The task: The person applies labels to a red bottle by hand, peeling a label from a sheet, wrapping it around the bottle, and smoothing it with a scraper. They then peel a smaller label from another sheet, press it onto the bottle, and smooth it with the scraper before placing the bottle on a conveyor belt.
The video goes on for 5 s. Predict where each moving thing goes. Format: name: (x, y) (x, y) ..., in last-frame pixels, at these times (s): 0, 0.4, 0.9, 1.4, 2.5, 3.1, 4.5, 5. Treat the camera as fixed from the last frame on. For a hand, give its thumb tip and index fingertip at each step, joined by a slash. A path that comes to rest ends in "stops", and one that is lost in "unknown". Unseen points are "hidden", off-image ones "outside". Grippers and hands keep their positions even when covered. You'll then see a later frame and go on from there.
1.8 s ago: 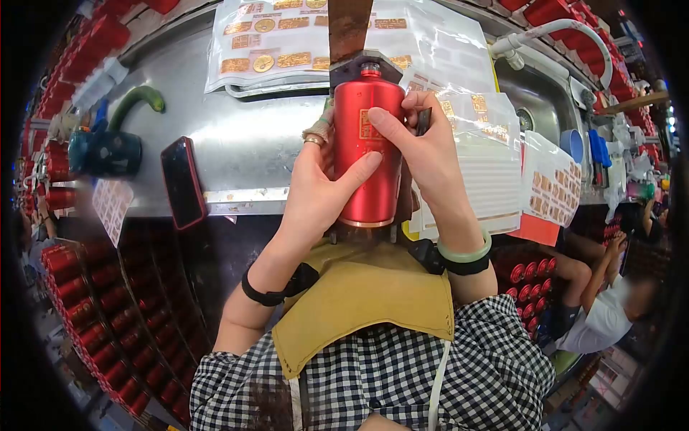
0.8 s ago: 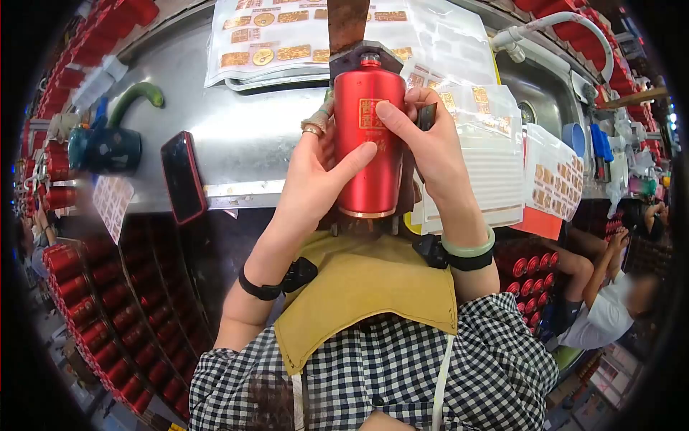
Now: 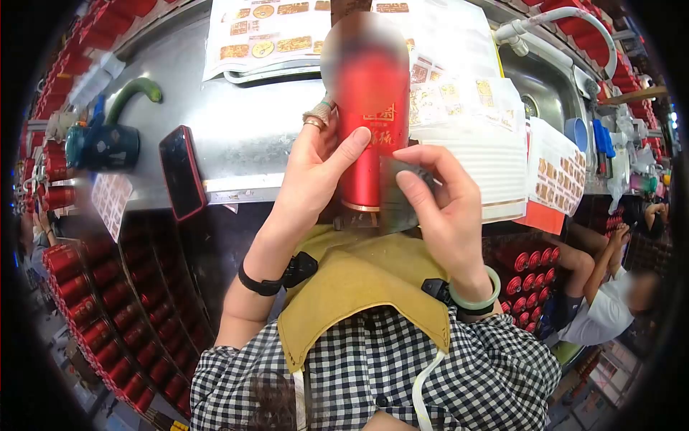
dark flat scraper: (398, 194) (388, 190) (387, 189) (386, 189) (433, 129) (428, 98) (432, 111) (446, 130)
right hand: (403, 178)/(399, 156) (392, 169)/(392, 149) (392, 167)/(393, 149) (391, 168)/(392, 150) (407, 78)/(405, 86) (385, 87)/(403, 91) (410, 112)/(413, 88) (427, 101)/(423, 83)

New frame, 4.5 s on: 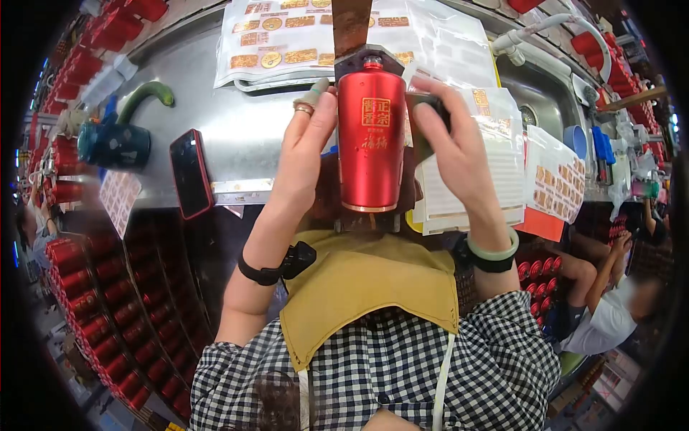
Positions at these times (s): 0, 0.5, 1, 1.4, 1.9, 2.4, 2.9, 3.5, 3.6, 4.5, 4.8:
dark flat scraper: (426, 119) (438, 135) (426, 118) (425, 118) (426, 125) (427, 125) (428, 127) (428, 128) (428, 127) hidden hidden
left hand: (324, 95)/(332, 82) (327, 115)/(328, 98) (377, 138)/(347, 95) (379, 136)/(347, 95) (367, 128)/(346, 95) (367, 127)/(347, 95) (362, 125)/(347, 95) (363, 127)/(347, 95) (363, 128)/(347, 94) (283, 110)/(314, 102) (290, 103)/(317, 98)
right hand: (405, 119)/(409, 97) (419, 108)/(417, 92) (382, 111)/(405, 112) (383, 110)/(404, 111) (378, 129)/(401, 114) (379, 131)/(401, 114) (379, 141)/(403, 114) (381, 142)/(403, 115) (382, 142)/(401, 114) (395, 121)/(375, 111) (412, 80)/(396, 58)

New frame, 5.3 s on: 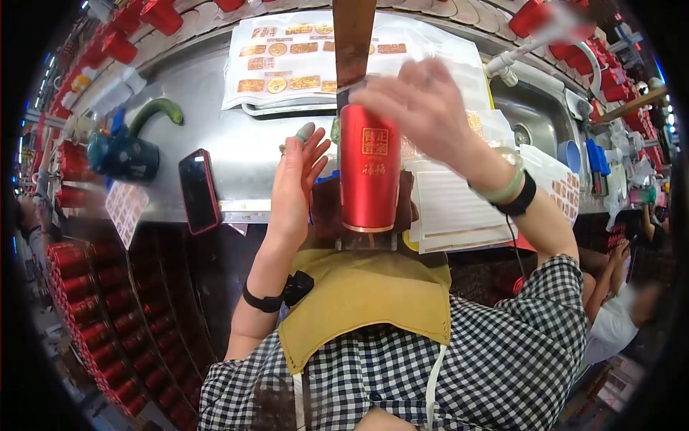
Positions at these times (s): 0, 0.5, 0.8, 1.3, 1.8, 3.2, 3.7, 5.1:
red bottle with gold labels: (369, 164) (380, 165) (460, 250) (542, 306) (504, 288) hidden hidden hidden
dark flat scraper: hidden (452, 62) (501, 168) (563, 327) hidden hidden hidden (492, 175)
plain red bottle: hidden hidden hidden hidden hidden outside outside (191, 79)
embossed red bottle: hidden hidden hidden hidden hidden outside outside (406, 201)
left hand: (286, 136)/(311, 130) (339, 132)/(353, 128) (428, 248)/(410, 180) (533, 303)/(561, 237) (496, 233)/(515, 194) outside outside (420, 265)/(392, 128)
right hand: (382, 111)/(360, 97) (450, 65)/(453, 45) (480, 176)/(492, 157) (561, 313)/(563, 309) (505, 292)/(505, 292) outside outside (440, 241)/(459, 159)

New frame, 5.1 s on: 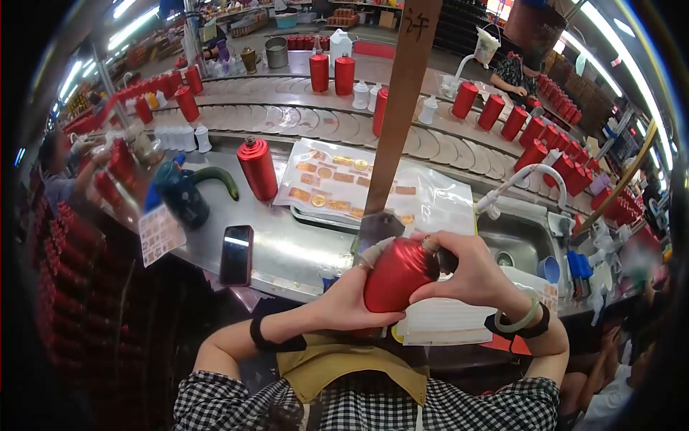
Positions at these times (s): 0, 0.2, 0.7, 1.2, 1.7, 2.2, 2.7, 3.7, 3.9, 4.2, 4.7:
dark flat scraper: (445, 261) (475, 241) (410, 277) (431, 306) (447, 328) (446, 323) (408, 318) (410, 317) (410, 317) (411, 317) (417, 317)
embossed red bottle: (396, 277) (380, 298) (383, 266) stops
thin gold label strip: hidden hidden hidden (420, 331) (426, 331) (415, 312) (372, 311) (376, 312) (374, 312) (379, 313) (382, 313)
left hand: (401, 321)/(394, 239) (390, 312)/(379, 262) (391, 254)/(374, 250) (378, 320)/(359, 256) (380, 310)/(359, 260) (378, 308)/(356, 258) (376, 314)/(355, 265) (368, 308)/(352, 270) (359, 308)/(353, 277) (362, 311)/(368, 309) (367, 309)/(367, 307)
right hand: (413, 297)/(427, 254) (445, 239)/(450, 228) (393, 269)/(408, 240) (432, 327)/(444, 326) (437, 329)/(444, 323) (429, 319)/(430, 318) (387, 313)/(388, 313) (389, 312)/(390, 311) (389, 311)/(389, 311) (389, 312)/(389, 311) (395, 312)/(397, 315)

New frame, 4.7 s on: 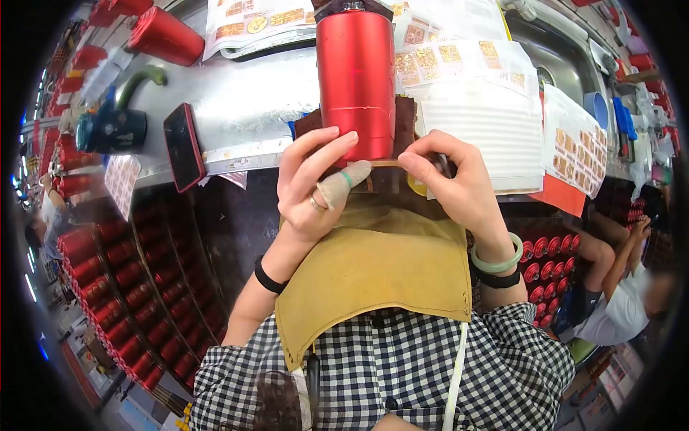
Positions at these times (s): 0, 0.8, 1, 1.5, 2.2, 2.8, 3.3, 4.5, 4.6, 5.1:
dark flat scraper: (444, 166) (438, 164) (439, 164) (438, 165) (438, 163) (438, 164) (440, 163) (433, 162) stops
left hand: (356, 162)/(353, 162) (351, 156)/(332, 136) (349, 159)/(341, 142) (346, 159)/(342, 151) (354, 160)/(351, 150) (355, 158)/(350, 141) (351, 159)/(350, 144) (355, 160)/(354, 147) (355, 157)/(341, 137) (354, 159)/(348, 145)
right hand: (404, 160)/(408, 163) (402, 160)/(405, 160) (401, 161)/(404, 160) (399, 162)/(401, 161) (399, 161)/(401, 160) (399, 162)/(402, 163) (401, 160)/(403, 159) (395, 160)/(399, 160) (394, 158)/(402, 164) (390, 161)/(396, 156)

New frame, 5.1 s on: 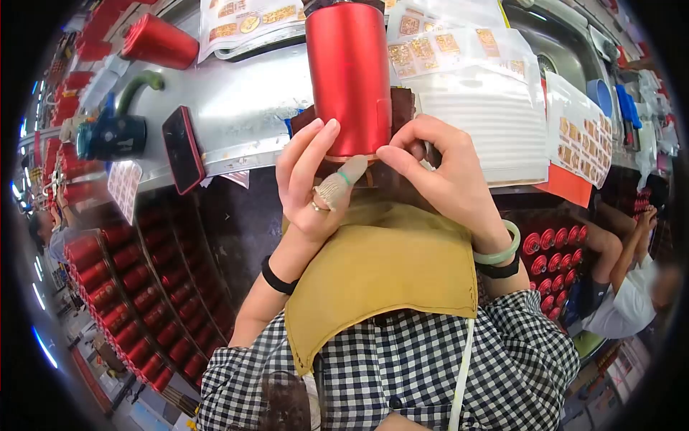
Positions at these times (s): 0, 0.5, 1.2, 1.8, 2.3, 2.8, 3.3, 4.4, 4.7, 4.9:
dark flat scraper: (426, 154) (432, 150) (425, 158) (436, 157) (418, 154) (417, 152) (406, 177) (409, 177) (411, 169) (411, 166)
thin gold label strip: (369, 157) (371, 157) (358, 158) (368, 157) (369, 158) (365, 157) (380, 153) (355, 159) (370, 157) (367, 157)
left hand: (350, 155)/(341, 141) (346, 155)/(322, 130) (365, 161)/(366, 144) (364, 161)/(344, 133) (360, 161)/(344, 133) (364, 157)/(351, 138) (369, 155)/(348, 127) (365, 163)/(370, 154) (352, 156)/(355, 149) (352, 158)/(350, 146)
right hand: (386, 155)/(392, 149) (429, 138)/(422, 123) (418, 145)/(422, 123) (411, 153)/(419, 132) (384, 158)/(395, 142) (378, 159)/(388, 141) (411, 160)/(408, 144) (405, 159)/(404, 144) (390, 161)/(399, 143) (380, 160)/(398, 142)

